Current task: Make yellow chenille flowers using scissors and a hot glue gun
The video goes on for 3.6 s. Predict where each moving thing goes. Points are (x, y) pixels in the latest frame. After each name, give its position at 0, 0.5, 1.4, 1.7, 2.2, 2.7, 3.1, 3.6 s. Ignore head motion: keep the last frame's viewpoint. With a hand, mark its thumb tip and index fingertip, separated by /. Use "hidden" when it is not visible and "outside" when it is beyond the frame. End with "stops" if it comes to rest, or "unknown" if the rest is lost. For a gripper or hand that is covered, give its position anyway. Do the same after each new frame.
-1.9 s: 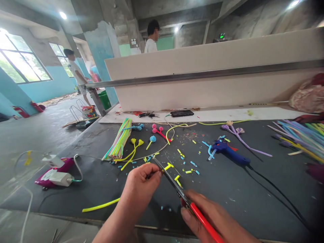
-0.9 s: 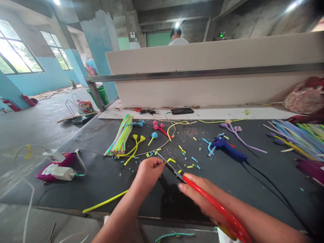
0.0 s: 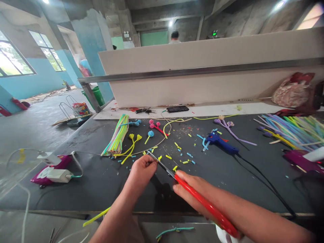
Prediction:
yellow chenille stem: (104, 213) (102, 216) (91, 230) (93, 227) (158, 159) (158, 158) (159, 159) (154, 161)

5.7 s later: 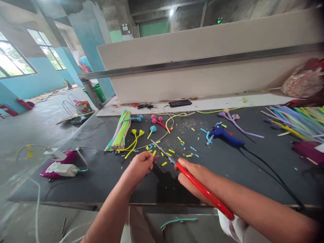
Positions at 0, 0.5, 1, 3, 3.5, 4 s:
red-handled scissors: (187, 174) (185, 185) (183, 184) hidden (182, 185) hidden
yellow chenille stem: (154, 153) (155, 153) (157, 152) (155, 151) (156, 152) (133, 193)
right hand: (186, 178)/(177, 174) (179, 183)/(178, 180) (177, 187)/(179, 180) unknown

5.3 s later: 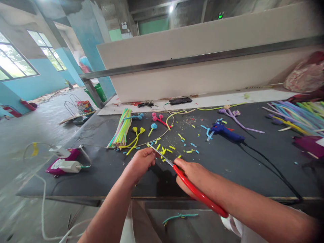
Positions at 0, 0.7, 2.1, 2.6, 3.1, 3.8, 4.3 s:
red-handled scissors: (183, 178) (185, 169) (184, 180) (184, 178) (183, 174) (186, 176) (187, 172)
yellow chenille stem: (136, 184) (139, 179) (157, 147) (157, 148) (158, 148) (143, 173) (156, 148)
right hand: (179, 179)/(179, 176) (183, 171)/(178, 172) (181, 180)/(179, 176) (181, 180)/(179, 176) (182, 175)/(178, 175) (184, 176)/(176, 176) (184, 173)/(178, 172)

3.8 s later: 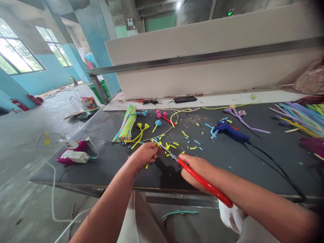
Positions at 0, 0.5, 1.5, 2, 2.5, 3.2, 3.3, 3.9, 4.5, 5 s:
yellow chenille stem: (148, 166) (161, 143) (162, 142) (162, 142) (162, 142) (161, 143) stops

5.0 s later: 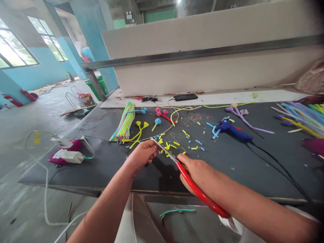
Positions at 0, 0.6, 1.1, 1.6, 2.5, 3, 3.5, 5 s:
red-handled scissors: (186, 176) (187, 175) (187, 176) (186, 175) (187, 168) (193, 160) (186, 169) (185, 170)
left hand: (160, 146)/(160, 151) (161, 145)/(160, 151) (160, 146)/(161, 150) (160, 146)/(160, 151) (157, 146)/(157, 150) (155, 147)/(153, 150) (157, 148)/(156, 149) (158, 147)/(157, 150)
right hand: (186, 174)/(182, 173) (186, 174)/(181, 170) (189, 175)/(182, 171) (188, 174)/(181, 171) (186, 167)/(183, 167) (189, 162)/(182, 161) (184, 169)/(179, 168) (182, 171)/(179, 168)

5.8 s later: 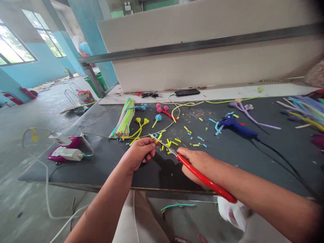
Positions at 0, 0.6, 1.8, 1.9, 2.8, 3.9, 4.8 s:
red-handled scissors: (189, 166) (188, 167) (192, 167) (192, 166) (187, 172) (185, 167) (212, 138)
left hand: (158, 145)/(159, 146) (158, 144)/(159, 147) (157, 142)/(154, 146) (157, 144)/(154, 145) (157, 146)/(153, 148) (157, 147)/(154, 149) (129, 144)/(129, 145)
right hand: (185, 168)/(182, 165) (184, 169)/(181, 165) (189, 168)/(181, 168) (189, 167)/(182, 168) (186, 173)/(181, 169) (184, 170)/(182, 169) (200, 139)/(201, 136)

